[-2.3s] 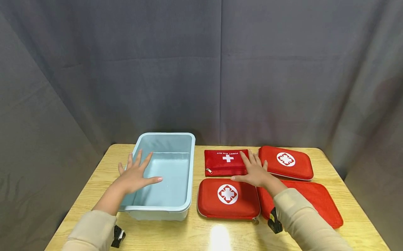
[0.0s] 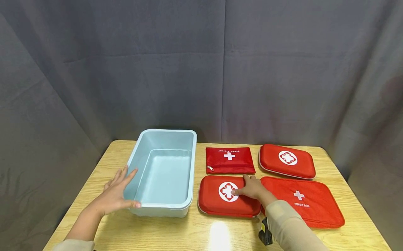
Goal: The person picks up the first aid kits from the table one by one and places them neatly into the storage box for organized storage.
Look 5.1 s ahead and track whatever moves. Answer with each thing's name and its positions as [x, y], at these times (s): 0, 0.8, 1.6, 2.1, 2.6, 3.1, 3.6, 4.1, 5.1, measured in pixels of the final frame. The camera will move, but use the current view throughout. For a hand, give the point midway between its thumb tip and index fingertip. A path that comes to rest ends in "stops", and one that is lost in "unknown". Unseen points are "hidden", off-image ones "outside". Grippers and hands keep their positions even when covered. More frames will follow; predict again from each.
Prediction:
red hard-shell first aid case with round logo: [229, 195] [224, 194] [223, 194] [222, 194] [222, 199] [223, 196] [225, 181] [225, 172] [220, 159]
right hand: [237, 180] [236, 181] [235, 184] [237, 183] [239, 189] [239, 190] [241, 183] [240, 178] [236, 169]

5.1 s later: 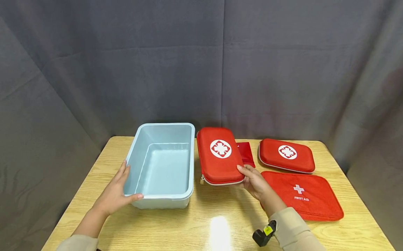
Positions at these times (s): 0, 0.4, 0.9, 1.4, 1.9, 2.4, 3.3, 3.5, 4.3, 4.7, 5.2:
red hard-shell first aid case with round logo: [220, 155] [216, 152] [210, 151] [205, 151] [197, 153] [190, 153] [185, 153] [184, 153] [178, 152] [174, 151] [169, 151]
right hand: [236, 164] [233, 163] [227, 162] [222, 162] [215, 163] [209, 163] [203, 163] [202, 162] [197, 160] [192, 159] [187, 159]

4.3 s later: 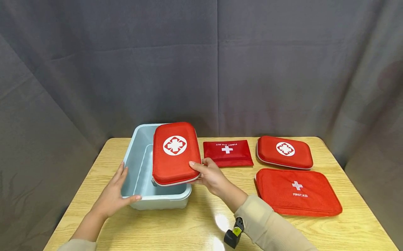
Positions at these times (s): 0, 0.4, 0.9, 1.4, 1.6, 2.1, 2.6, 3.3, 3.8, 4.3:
red hard-shell first aid case with round logo: [176, 152] [171, 151] [166, 151] [162, 152] [161, 153] [158, 154] [156, 155] [154, 159] [155, 162] [157, 165]
right hand: [195, 160] [189, 158] [185, 159] [179, 159] [177, 159] [174, 161] [171, 163] [167, 165] [168, 166] [170, 167]

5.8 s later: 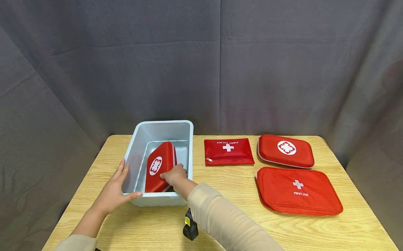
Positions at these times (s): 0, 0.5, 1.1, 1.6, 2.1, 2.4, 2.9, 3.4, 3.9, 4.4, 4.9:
right hand: [171, 171] [171, 174] [169, 170] [166, 170] [175, 162] [184, 156] [194, 155] [202, 157] [213, 158] [225, 161] [234, 161]

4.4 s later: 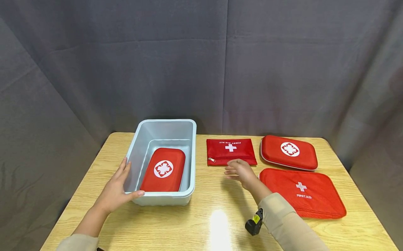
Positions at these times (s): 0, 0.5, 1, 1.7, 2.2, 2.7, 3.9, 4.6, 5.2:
right hand: [227, 161] [237, 162] [243, 161] [246, 160] [248, 159] [250, 160] [252, 159] [252, 155] [257, 152]

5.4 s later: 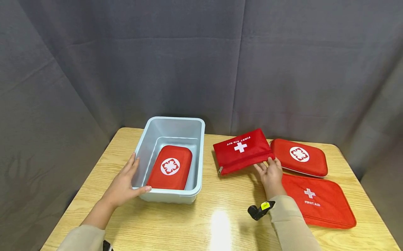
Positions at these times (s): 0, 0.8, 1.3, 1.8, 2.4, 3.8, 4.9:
small flat red first aid zipper pouch: [242, 151] [244, 140] [247, 133] [237, 133] [222, 138] [200, 139] [188, 147]
right hand: [266, 154] [272, 146] [274, 141] [266, 138] [252, 138] [232, 135] [218, 136]

